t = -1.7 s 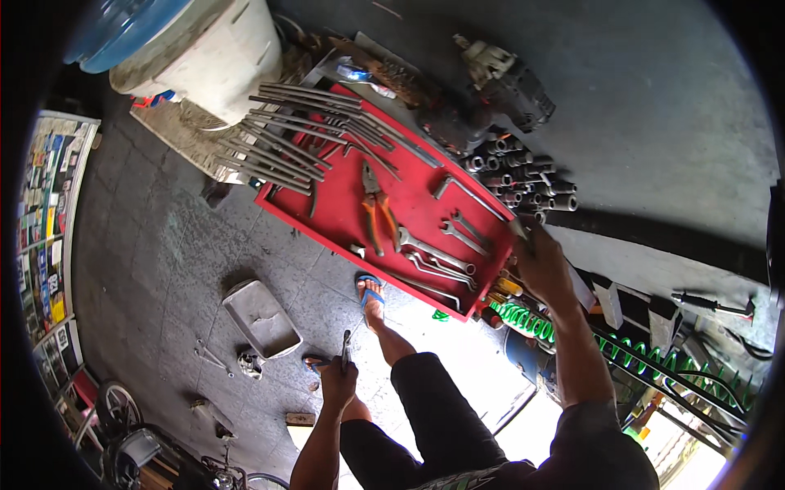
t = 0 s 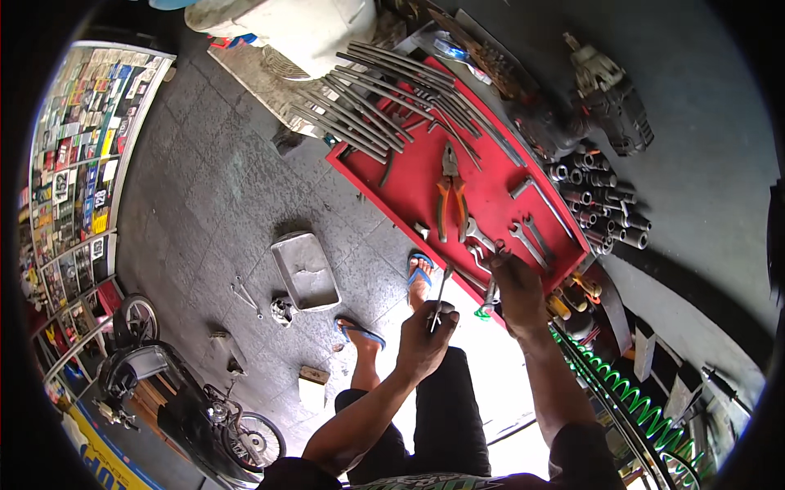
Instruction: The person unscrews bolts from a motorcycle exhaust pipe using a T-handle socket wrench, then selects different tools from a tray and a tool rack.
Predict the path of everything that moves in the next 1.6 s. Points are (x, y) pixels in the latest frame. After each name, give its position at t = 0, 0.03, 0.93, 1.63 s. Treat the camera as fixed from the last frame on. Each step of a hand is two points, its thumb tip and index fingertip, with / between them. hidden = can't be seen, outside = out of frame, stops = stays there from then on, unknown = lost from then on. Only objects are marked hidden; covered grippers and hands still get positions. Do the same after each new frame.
long steel ring wrench: (439, 300) (445, 298) (422, 303) (433, 302)
small steel combination wrench: (492, 289) (498, 286) (562, 245) (555, 234)
left hand: (455, 311)/(451, 310) (458, 310)/(454, 309) (433, 312)/(429, 319) (437, 313)/(442, 318)
right hand: (492, 261)/(482, 267) (496, 257)/(487, 265) (560, 238)/(566, 237) (560, 235)/(560, 224)

